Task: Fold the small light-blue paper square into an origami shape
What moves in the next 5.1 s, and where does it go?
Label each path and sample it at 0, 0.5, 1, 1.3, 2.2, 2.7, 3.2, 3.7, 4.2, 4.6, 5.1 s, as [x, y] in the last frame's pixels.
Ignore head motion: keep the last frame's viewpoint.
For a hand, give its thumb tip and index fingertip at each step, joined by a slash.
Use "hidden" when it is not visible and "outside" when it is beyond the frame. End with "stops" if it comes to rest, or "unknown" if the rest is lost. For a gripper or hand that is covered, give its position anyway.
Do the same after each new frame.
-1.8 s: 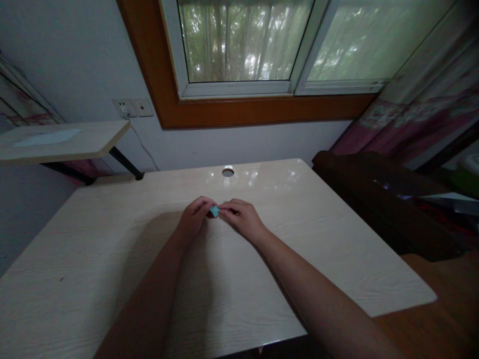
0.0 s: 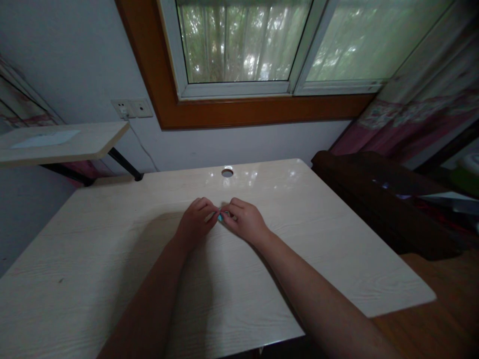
small light-blue folded paper: [220, 217] [220, 216] [220, 212] [223, 215] [225, 206] [223, 213] [222, 217] [222, 215] [222, 215] [220, 214] [219, 211]
left hand: [218, 214]/[220, 214] [217, 215]/[218, 217] [214, 211]/[216, 213] [218, 215]/[219, 216] [207, 208]/[209, 210] [220, 214]/[221, 212] [219, 215]/[222, 212] [217, 213]/[220, 211] [218, 213]/[222, 209] [216, 211]/[219, 208] [214, 210]/[217, 207]
right hand: [223, 215]/[221, 214] [228, 214]/[227, 214] [230, 213]/[224, 208] [227, 214]/[224, 212] [234, 206]/[230, 206] [228, 212]/[227, 212] [226, 215]/[224, 215] [227, 212]/[224, 211] [227, 213]/[225, 213] [226, 212]/[222, 209] [225, 209]/[221, 205]

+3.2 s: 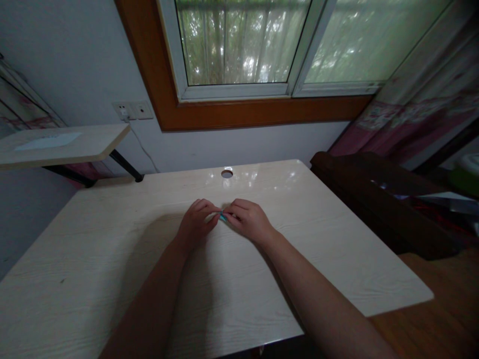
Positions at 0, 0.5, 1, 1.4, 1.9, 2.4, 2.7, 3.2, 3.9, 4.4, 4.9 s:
small light-blue folded paper: [222, 217] [222, 216] [222, 216] [220, 215] [219, 212] [218, 209] [219, 208] [218, 208] [221, 214] stops
left hand: [218, 215]/[222, 212] [217, 213]/[220, 212] [218, 214]/[221, 209] [216, 212]/[219, 209] [214, 211]/[217, 208] [214, 213]/[221, 206] [211, 211]/[220, 203] [218, 212]/[215, 199] stops
right hand: [226, 215]/[224, 215] [227, 213]/[224, 212] [227, 214]/[224, 214] [226, 212]/[222, 209] [224, 210]/[221, 206] [225, 211]/[223, 204] [225, 211]/[227, 201] [224, 212]/[227, 203] [225, 212]/[225, 201] stops

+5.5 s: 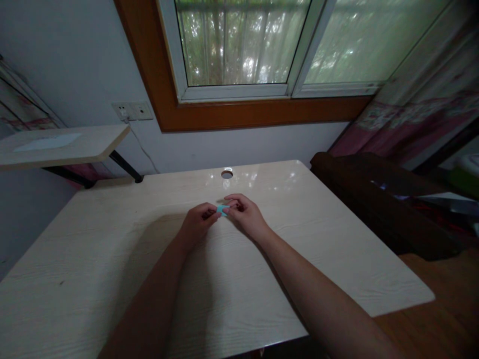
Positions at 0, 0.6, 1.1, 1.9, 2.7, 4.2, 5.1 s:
left hand: [221, 215]/[219, 216] [215, 209]/[218, 209] [216, 210]/[213, 199] [213, 208]/[218, 206] [217, 211]/[214, 204] [217, 212]/[216, 212] [217, 212]/[218, 211]
right hand: [225, 209]/[225, 200] [227, 210]/[224, 209] [227, 209]/[223, 207] [229, 209]/[225, 208] [225, 212]/[221, 207] [227, 208]/[227, 209] [225, 210]/[224, 210]

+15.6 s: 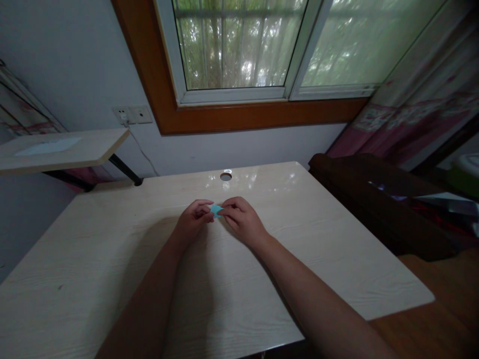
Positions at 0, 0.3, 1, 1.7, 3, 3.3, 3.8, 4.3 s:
left hand: [214, 214]/[212, 205] [215, 214]/[213, 203] [214, 213]/[215, 218] [213, 212]/[214, 219] [219, 219]/[221, 217] stops
right hand: [225, 215]/[218, 216] [227, 210]/[222, 205] [225, 210]/[225, 206] [226, 210]/[223, 209] [223, 216]/[223, 214] [223, 213]/[223, 212] [223, 213]/[223, 211] [222, 215]/[220, 214]

